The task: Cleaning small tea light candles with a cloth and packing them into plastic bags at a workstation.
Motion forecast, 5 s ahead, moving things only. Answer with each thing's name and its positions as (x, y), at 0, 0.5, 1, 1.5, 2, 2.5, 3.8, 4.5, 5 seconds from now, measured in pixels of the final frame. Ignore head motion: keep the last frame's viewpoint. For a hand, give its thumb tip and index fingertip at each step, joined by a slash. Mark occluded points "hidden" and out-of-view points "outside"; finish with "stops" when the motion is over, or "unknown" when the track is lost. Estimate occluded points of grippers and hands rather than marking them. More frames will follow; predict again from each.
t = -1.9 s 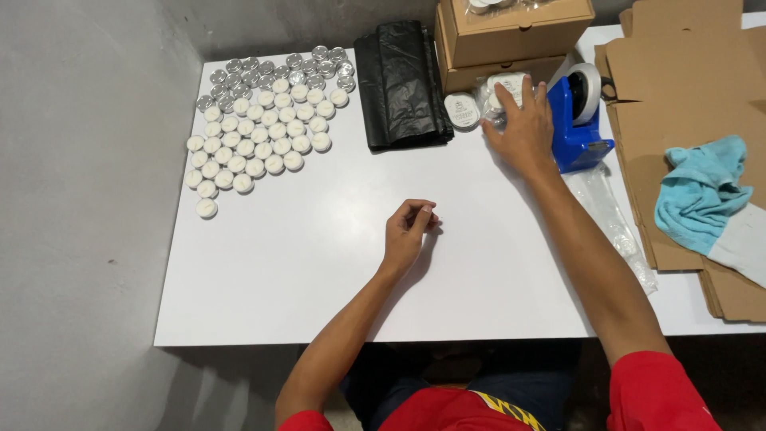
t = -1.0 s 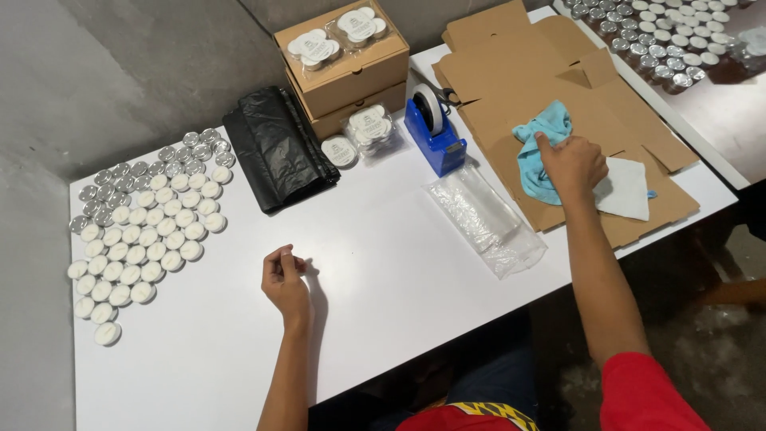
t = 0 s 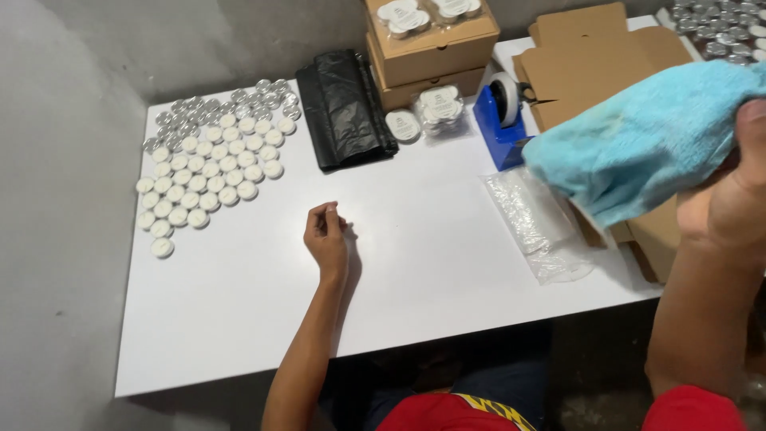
light blue and white cloth: (640, 141) (432, 250) (422, 242) (418, 243) (418, 243) (434, 248) stops
white tea light candle: (162, 248) (162, 248) (162, 248) (158, 250) (332, 217) (391, 207) (389, 215) stops
left hand: (331, 209)/(337, 208) (322, 208)/(329, 206) (225, 221)/(213, 222) (172, 249)/(150, 258) (341, 229)/(321, 209) (397, 217)/(382, 194) (394, 226)/(379, 203) stops
right hand: (752, 108)/(763, 73) (421, 190)/(424, 195) (429, 190)/(418, 185) (421, 200)/(413, 196) (418, 200)/(410, 192) (405, 213)/(396, 200) (409, 216)/(407, 216) (406, 221)/(401, 214) (409, 213)/(407, 215)

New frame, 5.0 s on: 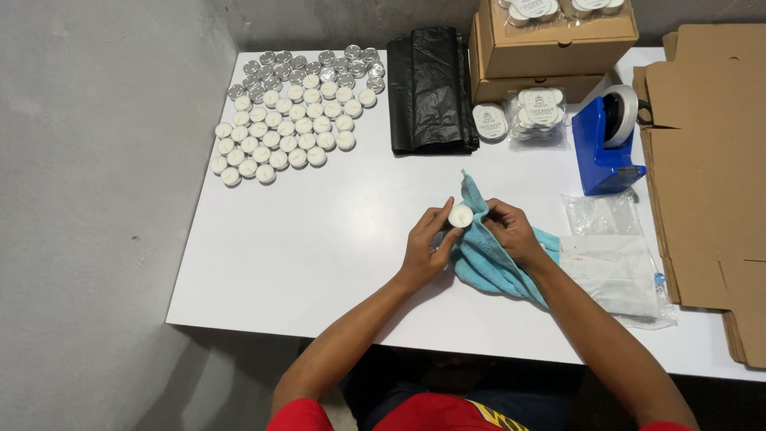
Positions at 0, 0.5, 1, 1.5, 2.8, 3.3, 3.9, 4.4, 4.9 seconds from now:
right hand: (477, 217)/(474, 218) (471, 223)/(464, 206) (476, 219)/(474, 218) (471, 226)/(469, 217) (477, 223)/(478, 218) (479, 219)/(479, 220) (477, 220)/(479, 218) (472, 224)/(467, 208) (476, 224)/(475, 217)

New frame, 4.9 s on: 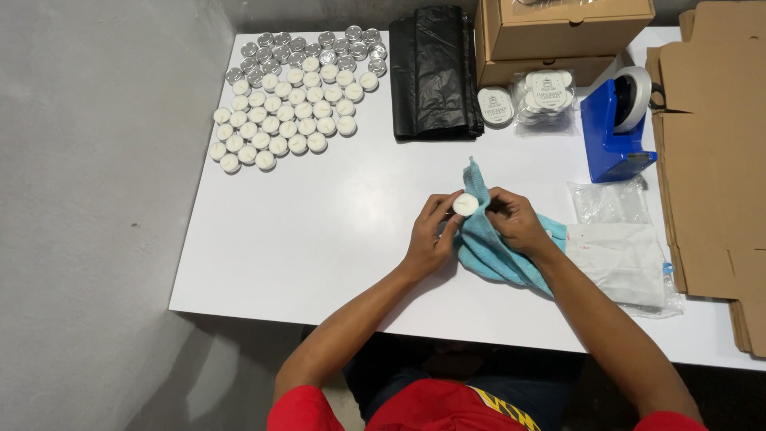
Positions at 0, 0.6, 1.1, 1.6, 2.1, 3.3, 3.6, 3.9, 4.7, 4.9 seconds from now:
right hand: (478, 211)/(478, 205) (479, 209)/(480, 207) (476, 213)/(474, 204) (470, 218)/(468, 192) (476, 217)/(477, 209) (483, 210)/(488, 211) (482, 208)/(487, 209) (483, 210)/(486, 208) (477, 209)/(477, 190) (477, 211)/(476, 194)

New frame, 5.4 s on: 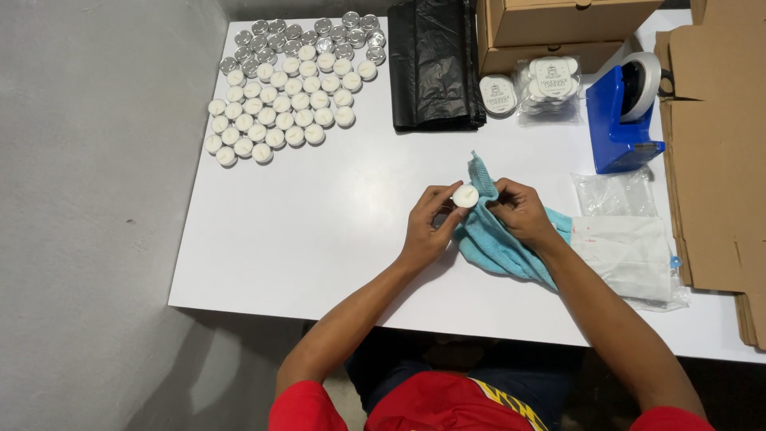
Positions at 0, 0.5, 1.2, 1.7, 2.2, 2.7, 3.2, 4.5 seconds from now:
right hand: (483, 202)/(486, 200) (479, 206)/(481, 200) (478, 205)/(480, 198) (483, 204)/(485, 200) (475, 203)/(470, 185) (482, 206)/(480, 200) (479, 208)/(476, 199) (483, 204)/(487, 200)

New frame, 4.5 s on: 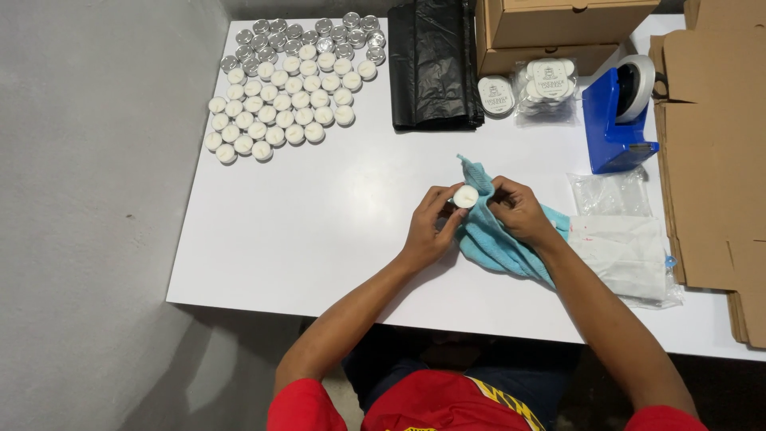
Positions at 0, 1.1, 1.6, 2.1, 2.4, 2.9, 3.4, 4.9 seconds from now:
right hand: (482, 203)/(486, 198) (481, 202)/(481, 199) (481, 200)/(483, 198) (475, 204)/(470, 184) (482, 200)/(482, 198) (480, 204)/(480, 199) (473, 208)/(473, 195) (481, 201)/(482, 201)

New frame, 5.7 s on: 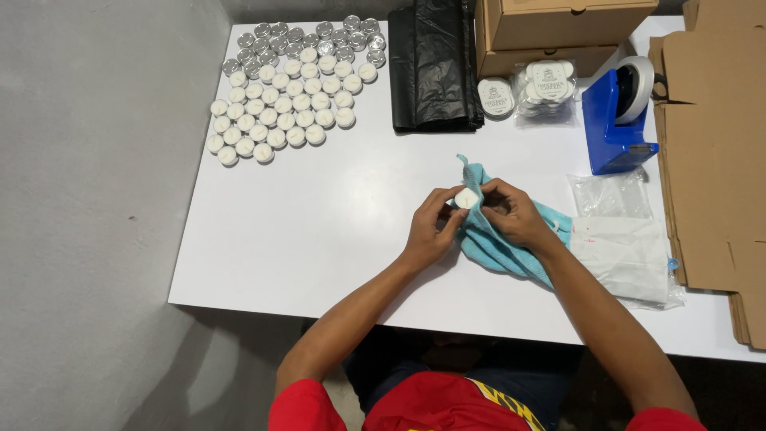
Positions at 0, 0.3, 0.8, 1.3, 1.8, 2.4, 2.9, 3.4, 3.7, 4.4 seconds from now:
white tea light candle: (466, 199) (467, 197) (466, 199) (467, 200) (467, 200) (425, 172) (424, 177) (424, 176) (425, 172) (455, 144)
left hand: (465, 209)/(464, 185) (466, 210)/(462, 184) (466, 211)/(458, 187) (468, 212)/(459, 187) (470, 211)/(460, 188) (431, 181)/(415, 161) (429, 188)/(413, 173) (402, 173)/(380, 164) (423, 185)/(409, 172) (365, 126)/(355, 124)
right hand: (476, 208)/(477, 195) (479, 207)/(478, 196) (477, 205)/(480, 199) (477, 207)/(479, 199) (479, 204)/(477, 198) (491, 193)/(499, 195) (470, 222)/(467, 217) (480, 209)/(478, 209) stops

